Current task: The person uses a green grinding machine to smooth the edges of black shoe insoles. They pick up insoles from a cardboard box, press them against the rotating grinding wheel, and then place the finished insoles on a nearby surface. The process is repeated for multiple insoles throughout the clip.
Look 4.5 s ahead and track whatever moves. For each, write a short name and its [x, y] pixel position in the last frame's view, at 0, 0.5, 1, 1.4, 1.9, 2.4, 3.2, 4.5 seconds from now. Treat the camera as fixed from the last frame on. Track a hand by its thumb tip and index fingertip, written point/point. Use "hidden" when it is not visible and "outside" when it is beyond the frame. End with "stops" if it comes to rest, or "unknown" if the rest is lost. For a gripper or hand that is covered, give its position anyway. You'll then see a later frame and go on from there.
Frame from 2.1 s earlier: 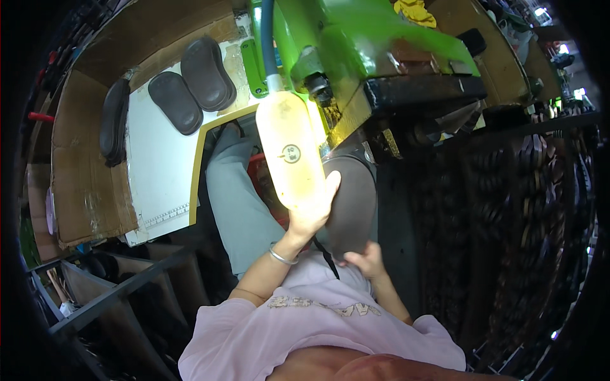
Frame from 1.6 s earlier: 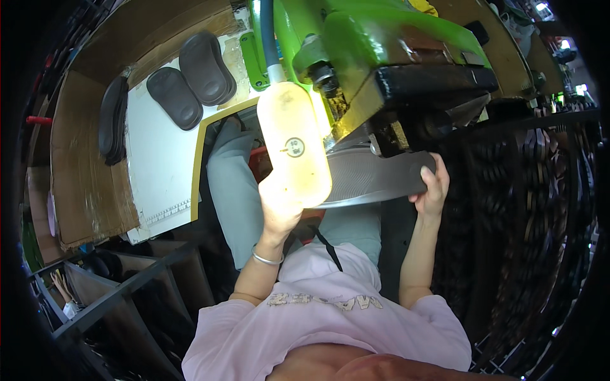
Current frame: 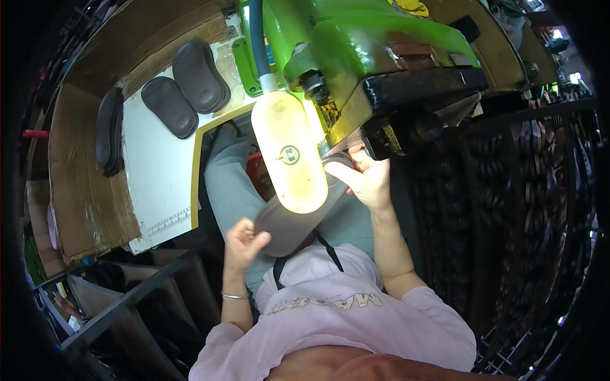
dark shoe insole: [301, 208] [277, 193] [342, 169] [290, 186] [148, 139] [166, 104] stops
dark shoe insole: [109, 129] [109, 129] [109, 129] [109, 129] [109, 129] [109, 129] [187, 197] [330, 211]
dark shoe insole: hidden hidden hidden hidden hidden hidden [135, 213] [129, 188]
left hand: [269, 233]/[261, 233] [231, 176]/[231, 156] [283, 172]/[271, 162] [225, 183]/[223, 175] [164, 182]/[158, 175] [154, 124]/[149, 134] [145, 243]/[133, 249] [336, 201]/[328, 188]
right hand: [332, 163]/[341, 142] [328, 214]/[332, 199] [413, 149]/[408, 148] [367, 157]/[362, 154] [268, 186]/[265, 181] [288, 185]/[286, 183] [271, 194]/[267, 184] [356, 203]/[372, 172]

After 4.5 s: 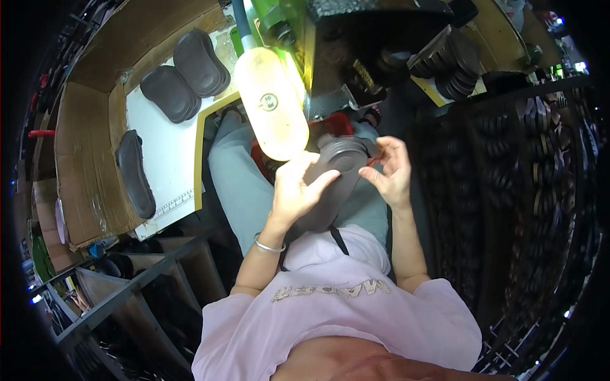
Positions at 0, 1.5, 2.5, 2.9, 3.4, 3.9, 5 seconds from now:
dark shoe insole: [329, 186] [339, 174] [299, 158] [295, 183] [340, 177] [365, 156] [301, 185]
left hand: [335, 175]/[326, 163] [320, 151]/[315, 149] [250, 163]/[247, 149] [265, 222]/[254, 214] [321, 141]/[319, 135] [317, 157]/[308, 138] [286, 218]/[279, 214]
right hand: [356, 177]/[371, 146] [354, 220]/[354, 201] [367, 123]/[371, 105] [321, 142]/[323, 115] [340, 204]/[341, 179] [421, 169]/[422, 156] [327, 140]/[339, 120]

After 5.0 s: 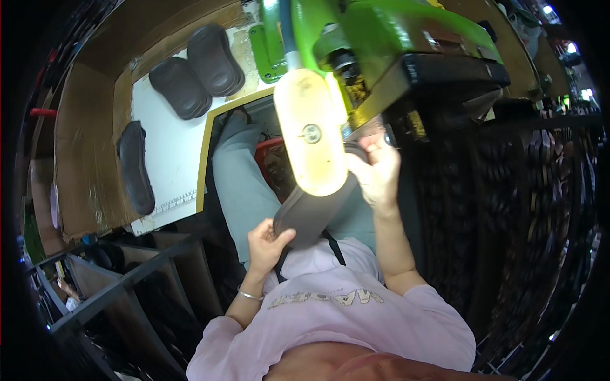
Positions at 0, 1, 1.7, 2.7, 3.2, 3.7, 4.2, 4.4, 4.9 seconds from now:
dark shoe insole: [316, 202] [311, 191] [185, 108] [179, 83] stops
dark shoe insole: [135, 168] [135, 168] [129, 162] [361, 189] [381, 176] [326, 176] [340, 178] [360, 174] [367, 172]
left hand: [291, 227]/[284, 223] [269, 203]/[260, 212] [150, 182]/[129, 186] [355, 157]/[354, 148] [336, 167]/[333, 154] [269, 189]/[264, 173] [297, 192]/[294, 174] [318, 174]/[317, 164] [317, 169]/[311, 156]
right hand: [344, 157]/[359, 139] [346, 156]/[354, 155] [235, 126]/[230, 122] [345, 234]/[348, 206] [415, 193]/[424, 171] [385, 160]/[392, 136] [397, 164]/[410, 147] [412, 169]/[426, 153] [420, 157]/[428, 145]

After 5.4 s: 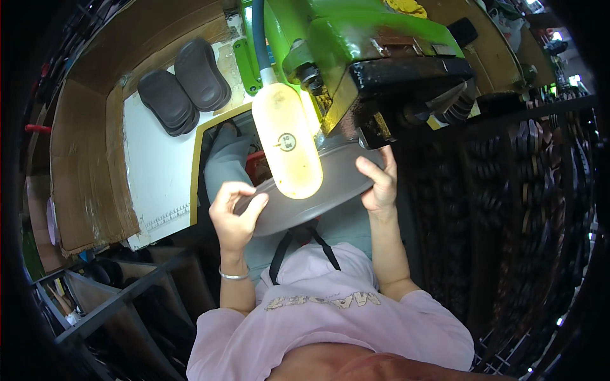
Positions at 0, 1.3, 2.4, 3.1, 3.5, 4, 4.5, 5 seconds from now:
dark shoe insole: [310, 190] [309, 192] [335, 183] [341, 192] [342, 173] [314, 197] [334, 180] [324, 191]
left hand: [264, 197]/[252, 193] [286, 184]/[280, 178] [318, 188]/[306, 182] [299, 174]/[298, 179] [317, 184]/[310, 172] [289, 182]/[280, 184] [328, 166]/[320, 158] [315, 170]/[310, 163]
right hand: [359, 162]/[370, 147] [336, 165]/[342, 152] [370, 165]/[381, 149] [392, 170]/[403, 153] [382, 162]/[392, 148] [346, 162]/[356, 151] [365, 157]/[372, 146] [334, 174]/[341, 154]

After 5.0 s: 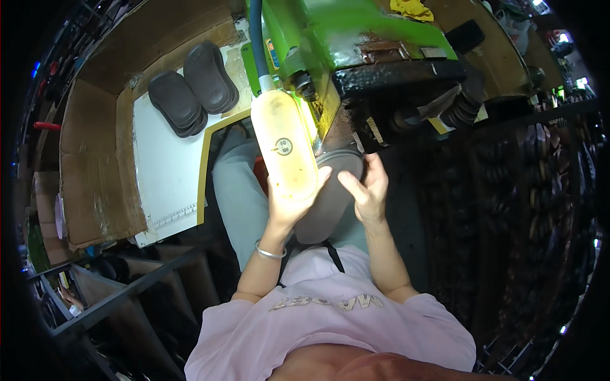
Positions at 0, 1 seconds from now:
dark shoe insole: [329, 194] [347, 175]
left hand: [320, 173]/[316, 166] [296, 177]/[290, 159]
right hand: [340, 177]/[347, 157] [410, 136]/[405, 131]

